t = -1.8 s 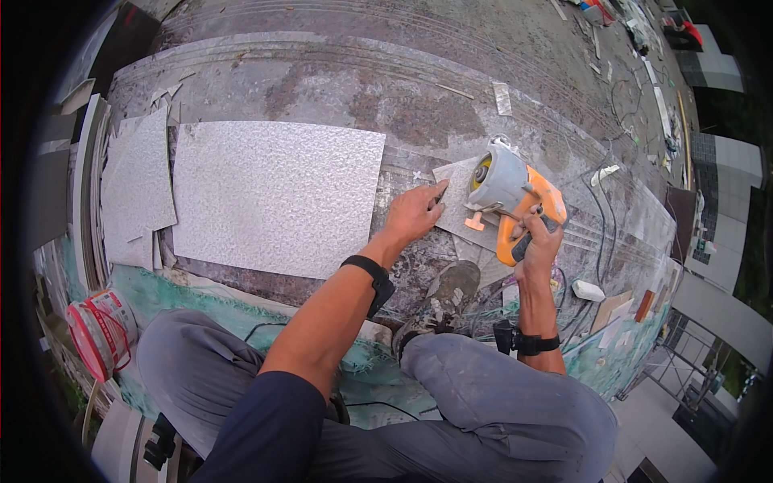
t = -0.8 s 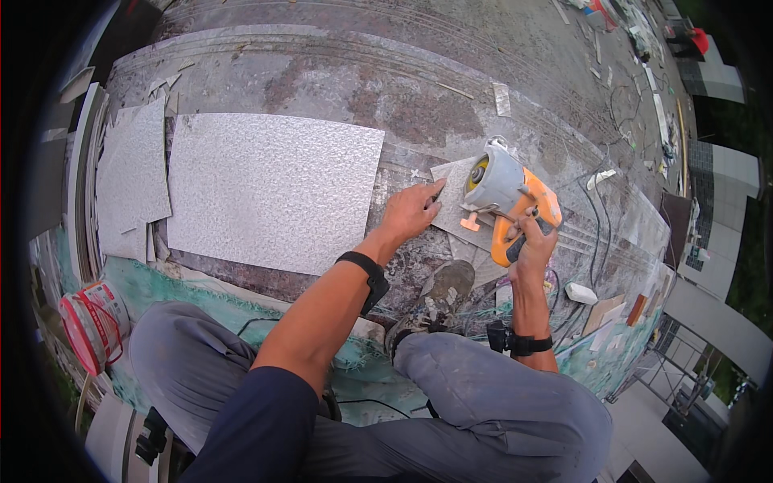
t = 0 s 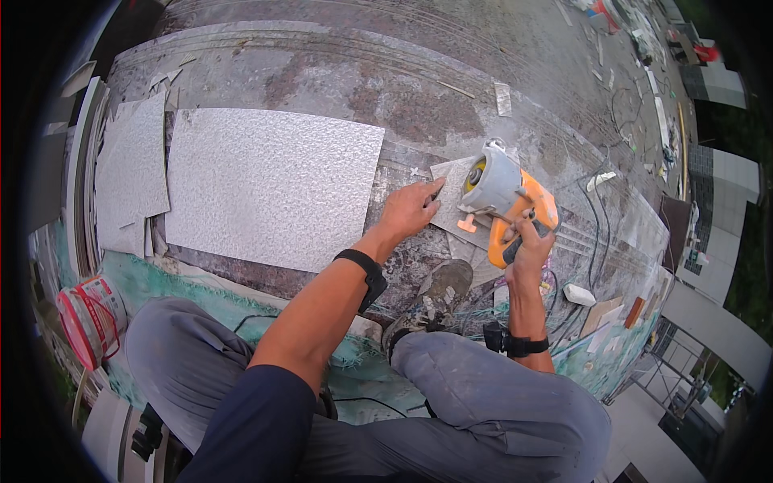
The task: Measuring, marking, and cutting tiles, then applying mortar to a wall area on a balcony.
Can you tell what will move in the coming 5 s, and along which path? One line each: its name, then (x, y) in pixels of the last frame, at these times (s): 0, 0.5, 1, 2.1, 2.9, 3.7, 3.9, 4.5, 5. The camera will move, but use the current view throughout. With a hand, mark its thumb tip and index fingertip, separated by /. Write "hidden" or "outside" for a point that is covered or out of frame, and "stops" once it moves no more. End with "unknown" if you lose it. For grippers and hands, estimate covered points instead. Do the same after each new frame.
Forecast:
orange and grey electric tile cutter: (507, 199) (504, 207) (501, 213) (491, 229) (482, 238) (548, 306) (556, 319) (599, 250) (599, 250)
small cut tile pieces: (429, 199) (430, 199) (429, 200) (427, 202) (426, 204) (458, 210) (468, 212) (73, 189) (136, 232)
left hand: (435, 206)/(441, 180) (437, 205)/(442, 180) (437, 204)/(442, 180) (435, 206)/(440, 181) (433, 205)/(439, 181) (443, 232)/(434, 216) (451, 227)/(443, 210) (70, 170)/(84, 173) (133, 247)/(122, 235)
right hand: (520, 218)/(526, 211) (517, 228)/(522, 221) (513, 234)/(518, 227) (501, 254)/(509, 245) (492, 269)/(499, 261) (569, 344)/(565, 333) (579, 352)/(570, 343) (577, 291)/(567, 285) (612, 321)/(611, 322)

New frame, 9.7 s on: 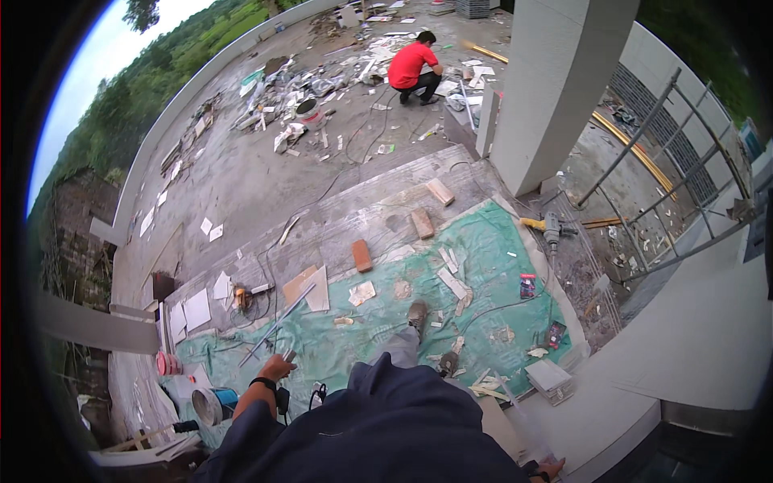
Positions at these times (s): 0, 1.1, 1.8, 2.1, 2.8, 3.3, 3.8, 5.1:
small cut tile pieces: (289, 356) (278, 413) (248, 387) (229, 398) (257, 338) (245, 340) (235, 321) (391, 196)
long thin trim strip with printed film: (278, 324) (278, 324) (278, 324) (278, 324) (279, 324) (273, 316) (272, 306) (485, 254)
shorter thin trim strip with printed film: (522, 417) (484, 383) (442, 372) (386, 329) (269, 340) (272, 301) (329, 340) (413, 414)
left hand: (299, 364)/(292, 367) (283, 418)/(283, 419) (251, 392)/(252, 391) (233, 403)/(233, 404) (258, 340)/(255, 338) (247, 341)/(246, 338) (238, 321)/(240, 324) (395, 207)/(393, 207)
right hand: (506, 428)/(519, 427) (479, 408)/(486, 407) (356, 378)/(359, 373) (311, 344)/(316, 345) (265, 334)/(267, 337) (252, 289)/(254, 292) (290, 312)/(294, 315) (414, 289)/(421, 296)

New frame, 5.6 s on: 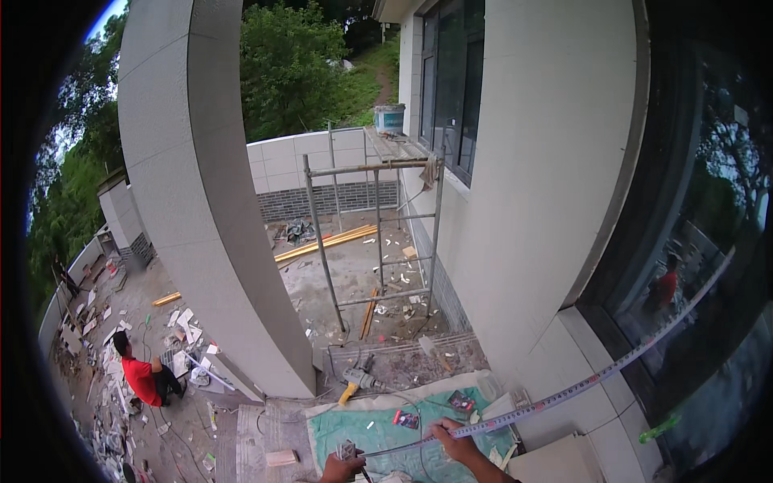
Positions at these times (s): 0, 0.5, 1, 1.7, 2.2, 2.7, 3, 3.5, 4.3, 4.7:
small cut tile pieces: (347, 450) (411, 301) (389, 271) (362, 316) (372, 290) (368, 244) (378, 214) (390, 219) (384, 222) (370, 228)
long thin trim strip with printed film: (580, 386) (405, 242) (443, 229) (471, 305) (477, 273) (465, 216) (461, 226) (476, 241) (471, 224) (482, 193)
left hand: (363, 457)/(363, 454) (420, 306)/(420, 304) (393, 273)/(391, 273) (369, 319)/(362, 326) (378, 293)/(371, 297) (374, 245)/(369, 249) (383, 216)/(378, 219) (394, 223)/(391, 223) (389, 225)/(385, 227) (376, 229)/(373, 232)
right hand: (434, 429)/(428, 428) (422, 298)/(421, 302) (440, 250)/(442, 256) (493, 325)/(493, 332) (492, 288)/(495, 293) (464, 218)/(464, 220) (462, 225)/(464, 229) (480, 238)/(483, 242) (477, 221)/(481, 226) (468, 192)/(467, 195)

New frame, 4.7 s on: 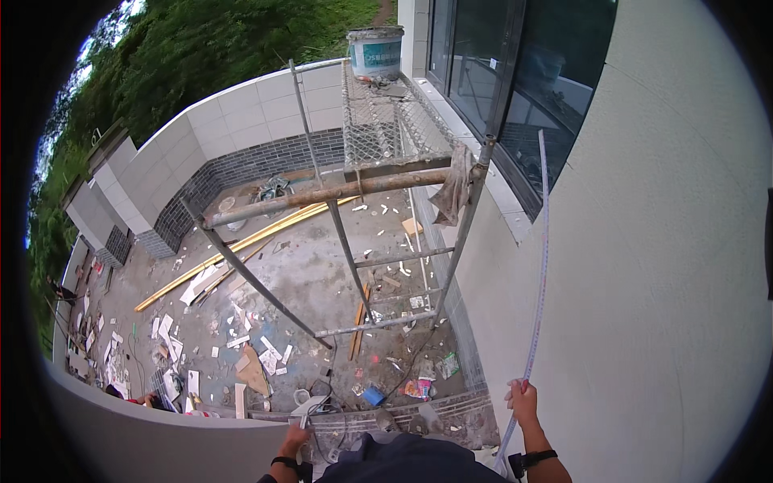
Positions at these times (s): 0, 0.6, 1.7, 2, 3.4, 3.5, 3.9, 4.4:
small cut tile pieces: (302, 421) (270, 254) (328, 167) (330, 160) (327, 136) (326, 133) stops
long thin trim strip with printed film: (540, 308) (526, 193) (491, 112) (497, 96) (486, 85) (490, 87) (482, 94) (465, 63)
left hand: (313, 428)/(309, 429) (278, 255)/(270, 257) (336, 170)/(329, 177) (339, 161)/(340, 165) (335, 133)/(335, 140) (335, 131)/(336, 138) (330, 133)/(325, 141) (328, 125)/(318, 138)
right hand: (514, 382)/(508, 387) (511, 267)/(505, 274) (484, 128)/(481, 133) (486, 122)/(484, 129) (476, 113)/(478, 121) (476, 118)/(477, 125) (476, 110)/(476, 115) (469, 68)/(470, 73)

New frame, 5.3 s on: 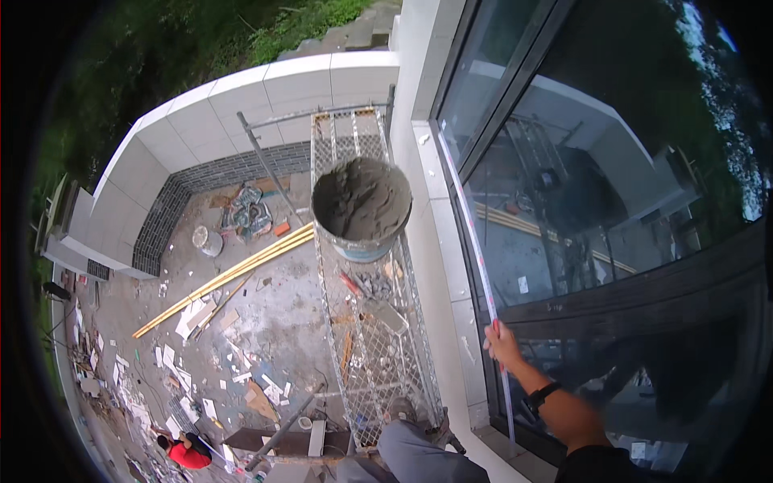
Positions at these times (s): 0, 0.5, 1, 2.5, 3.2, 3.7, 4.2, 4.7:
small cut tile pieces: (316, 444) (259, 427) outside (464, 241) (440, 325) (443, 326) (438, 322) (427, 317)
long thin trim strip with printed film: (479, 260) (503, 150) (359, 47) (467, 386) (460, 379) (464, 380) (467, 368) (467, 368)
left hand: (270, 480)/outside (299, 469)/(296, 438) unknown
right hand: (494, 327)/(495, 331) (674, 386)/(662, 385) unknown

